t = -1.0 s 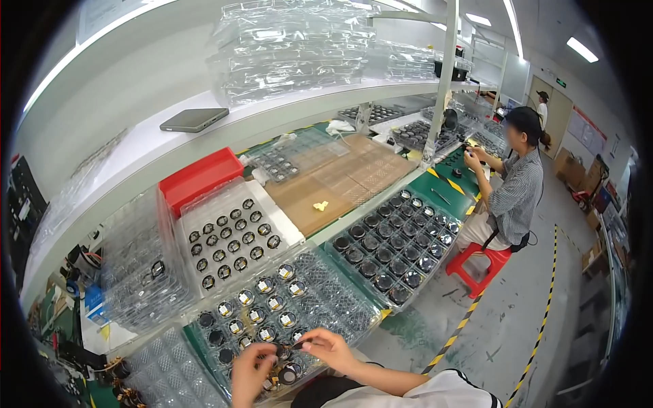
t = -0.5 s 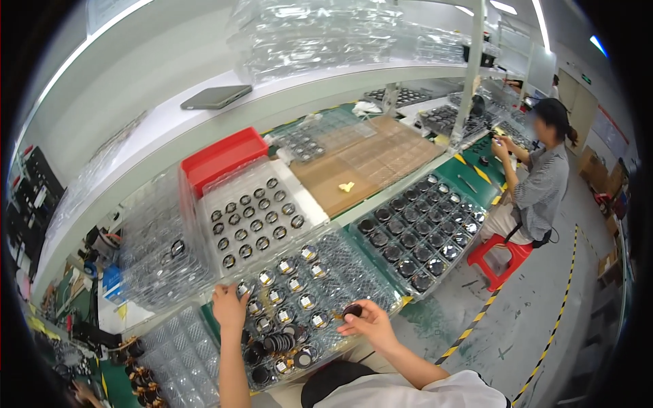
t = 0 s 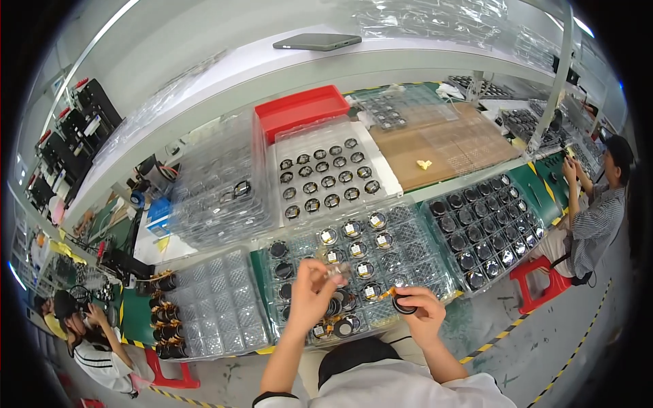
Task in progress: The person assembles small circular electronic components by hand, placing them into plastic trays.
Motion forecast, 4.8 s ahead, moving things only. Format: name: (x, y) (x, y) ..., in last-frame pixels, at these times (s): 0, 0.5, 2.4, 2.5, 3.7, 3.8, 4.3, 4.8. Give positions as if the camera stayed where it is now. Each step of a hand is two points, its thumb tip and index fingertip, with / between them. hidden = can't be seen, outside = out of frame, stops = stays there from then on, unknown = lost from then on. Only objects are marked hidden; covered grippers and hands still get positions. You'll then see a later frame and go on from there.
round black display with orange flex cable: (404, 304) (399, 308) (397, 305) (397, 305) (406, 303) (406, 303) (410, 314) (412, 320)
round watch housing with circuit board: (338, 273) (366, 299) (362, 305) (362, 305) (373, 302) (373, 303) (375, 314) (378, 322)
left hand: (338, 276)/(325, 270) (363, 305)/(362, 283) (371, 308)/(368, 288) (371, 308)/(367, 288) (378, 304)/(376, 287) (378, 304)/(376, 287) (380, 314)/(378, 296) (381, 322)/(380, 302)
right hand: (398, 307)/(400, 299) (390, 314)/(393, 301) (389, 310)/(393, 299) (389, 309)/(393, 299) (397, 308)/(401, 298) (397, 308)/(402, 299) (401, 320)/(406, 307) (402, 327)/(407, 313)

